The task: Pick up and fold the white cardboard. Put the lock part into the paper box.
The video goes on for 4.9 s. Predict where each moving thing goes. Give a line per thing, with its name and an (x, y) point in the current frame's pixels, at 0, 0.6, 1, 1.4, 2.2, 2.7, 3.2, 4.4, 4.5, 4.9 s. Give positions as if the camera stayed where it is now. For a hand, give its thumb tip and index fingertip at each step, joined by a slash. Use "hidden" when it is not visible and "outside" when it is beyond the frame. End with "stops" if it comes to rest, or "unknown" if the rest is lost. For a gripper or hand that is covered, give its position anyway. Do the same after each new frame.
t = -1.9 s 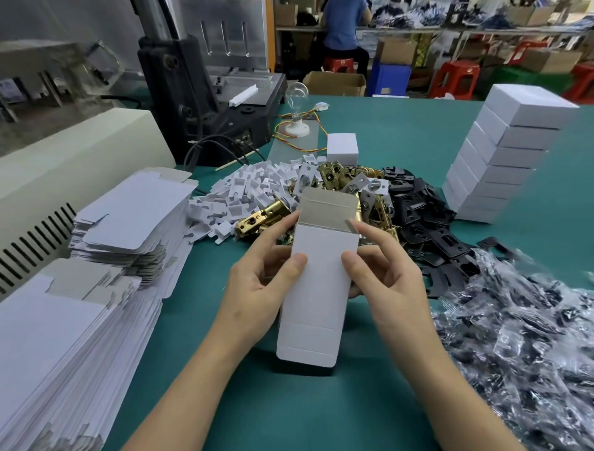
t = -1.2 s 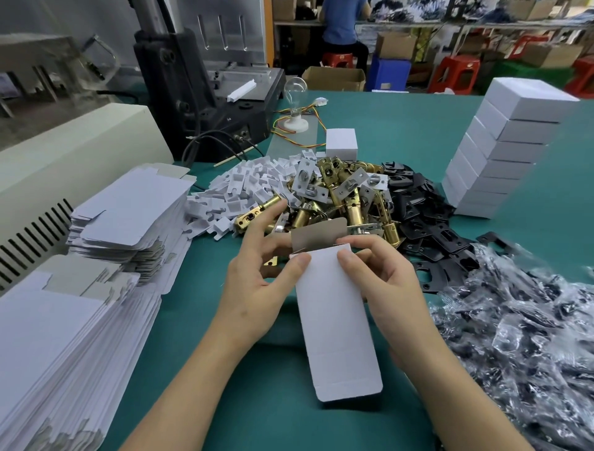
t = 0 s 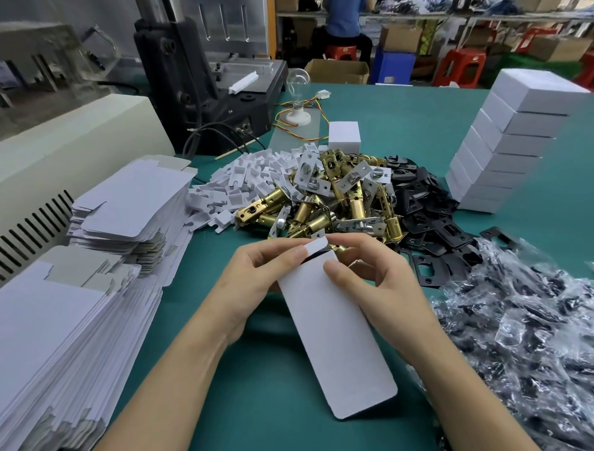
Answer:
white cardboard box: (329, 314) (334, 319) (336, 320) (350, 318) (333, 265) (302, 268) (305, 277) (313, 277) stops
brass door latch: hidden hidden hidden hidden hidden (352, 261) (352, 261) (362, 253) (362, 236) (320, 213)
left hand: (304, 245)/(317, 238) (308, 251)/(317, 248) (309, 253)/(317, 252) (314, 260)/(333, 248) (290, 234)/(305, 238) (298, 288)/(299, 260) (304, 298)/(305, 272) (313, 297)/(314, 267) (313, 293)/(311, 264) (317, 289)/(312, 262)
right hand: (330, 263)/(325, 239) (328, 264)/(322, 246) (330, 265)/(324, 247) (342, 252)/(336, 249) (324, 281)/(328, 251) (355, 251)/(341, 231) (340, 283)/(346, 264) (363, 228)/(374, 213) (373, 203)/(387, 197) (339, 163)/(361, 161)

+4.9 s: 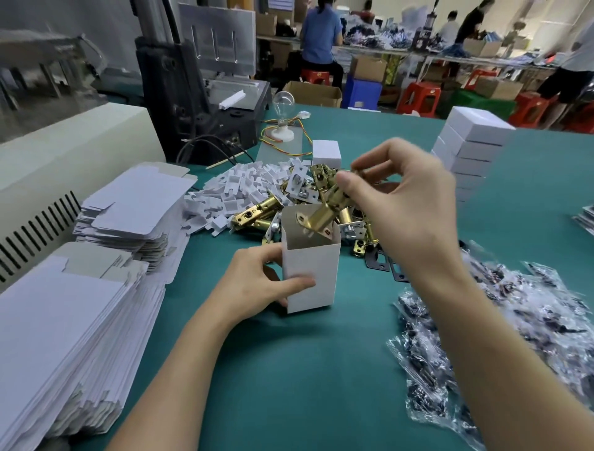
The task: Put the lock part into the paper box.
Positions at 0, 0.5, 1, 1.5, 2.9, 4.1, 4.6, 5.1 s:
brass door latch: (327, 210) (330, 234) (315, 254) (313, 253) hidden hidden hidden hidden
black strike plate: (377, 259) (377, 259) (377, 259) (377, 259) (377, 259) (373, 256) (387, 253) (374, 209)
left hand: (313, 280)/(309, 257) (312, 283)/(308, 262) (313, 291)/(313, 265) (312, 291)/(312, 271) (315, 278)/(311, 254) stops
right hand: (339, 173)/(355, 172) (305, 237)/(322, 225) (310, 169)/(317, 182) (254, 184)/(245, 192) (352, 218)/(340, 217) (373, 258)/(387, 257) (387, 243)/(397, 253) (378, 200)/(364, 213)

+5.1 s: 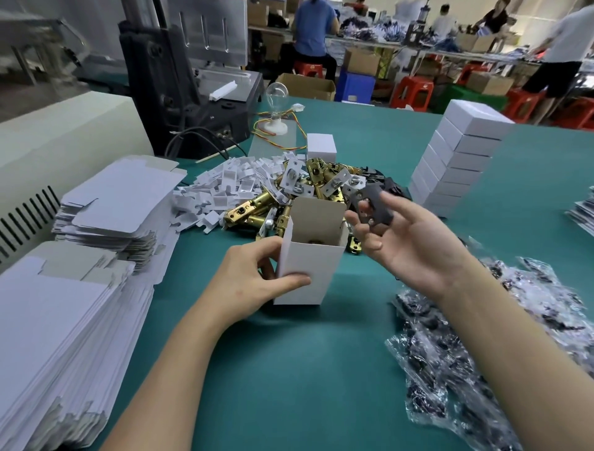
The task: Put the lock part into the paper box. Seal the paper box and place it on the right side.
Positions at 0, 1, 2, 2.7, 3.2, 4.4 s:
white cardboard box: (310, 261) (307, 262) (306, 258) (306, 258) (303, 263) (298, 257)
black strike plate: (373, 205) (302, 225) hidden hidden hidden hidden
small clear bag of screws: hidden hidden hidden (361, 213) (298, 225) hidden
left hand: (306, 278)/(302, 252) (306, 271)/(301, 242) (302, 273)/(297, 245) (302, 272)/(297, 242) (302, 273)/(296, 245) (296, 248)/(286, 215)
right hand: (377, 195)/(362, 209) (307, 220)/(317, 237) (405, 276)/(396, 276) (372, 196)/(378, 196) (304, 220)/(301, 217) (319, 235)/(319, 220)

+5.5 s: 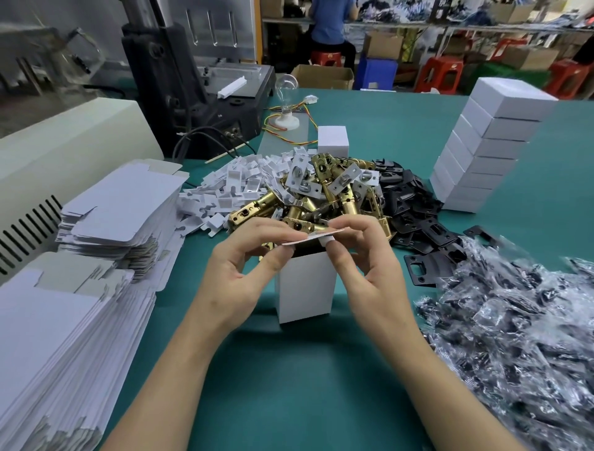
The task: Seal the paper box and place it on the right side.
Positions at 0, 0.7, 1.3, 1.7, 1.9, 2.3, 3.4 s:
white cardboard box: (306, 279) (302, 281) (301, 284) (301, 285) (301, 287) (301, 287) (327, 109)
left hand: (288, 242)/(302, 231) (292, 252)/(303, 241) (291, 254)/(311, 241) (292, 257)/(309, 243) (294, 268)/(310, 248) (293, 270)/(313, 253) (217, 206)/(245, 194)
right hand: (329, 239)/(328, 227) (321, 253)/(313, 242) (324, 254)/(306, 241) (326, 256)/(309, 238) (324, 261)/(312, 237) (326, 259)/(311, 243) (319, 120)/(342, 106)

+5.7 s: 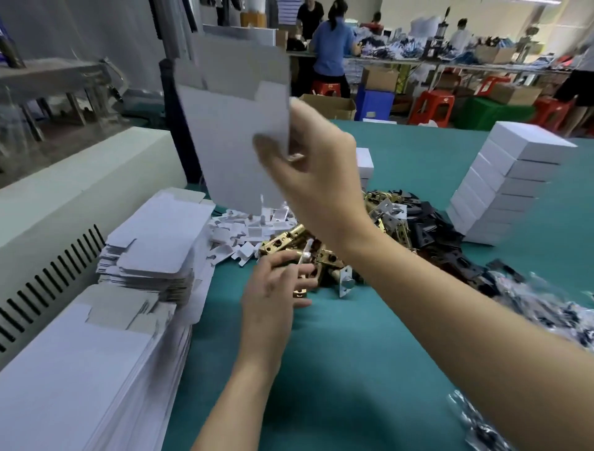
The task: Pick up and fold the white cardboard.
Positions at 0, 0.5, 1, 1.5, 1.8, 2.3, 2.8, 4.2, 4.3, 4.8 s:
white cardboard box: (237, 139) (362, 311) (357, 320) (354, 344) (355, 344) (350, 329) (344, 314) (360, 322) (361, 328) (372, 338)
left hand: (289, 266)/(300, 257) (342, 281)/(355, 271) (378, 300)/(367, 274) (390, 325)/(362, 280) unknown
right hand: (270, 147)/(268, 132) (374, 277)/(388, 253) (372, 298)/(388, 266) (367, 300)/(392, 296) (373, 296)/(399, 298) (393, 281)/(404, 290) (372, 287)/(392, 253) (389, 275)/(378, 265) (388, 274)/(376, 272) (382, 274)/(387, 260)

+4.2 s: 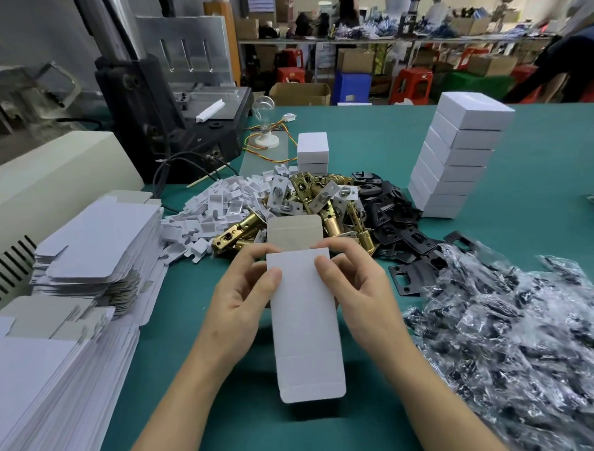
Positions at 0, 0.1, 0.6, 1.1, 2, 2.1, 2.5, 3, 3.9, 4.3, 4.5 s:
white cardboard box: (303, 307) (305, 313) (315, 322) (311, 340) (317, 343) (316, 343) (321, 349) (335, 337) (296, 275) (299, 282) (298, 286)
left hand: (277, 270)/(284, 256) (275, 266)/(284, 264) (278, 271)/(294, 247) (288, 272)/(294, 273) (284, 278)/(286, 278) (285, 277)/(290, 270) (286, 281)/(294, 276) (291, 279)/(304, 273) (258, 277)/(270, 291) (288, 285)/(288, 261) (290, 290)/(286, 268)
right hand: (318, 258)/(312, 249) (319, 257)/(311, 256) (316, 257)/(321, 243) (304, 268)/(297, 275) (298, 282)/(309, 278) (298, 283)/(307, 281) (302, 277)/(304, 272) (323, 263)/(325, 275) (295, 292)/(300, 260) (301, 291)/(301, 264) (323, 257)/(314, 259)

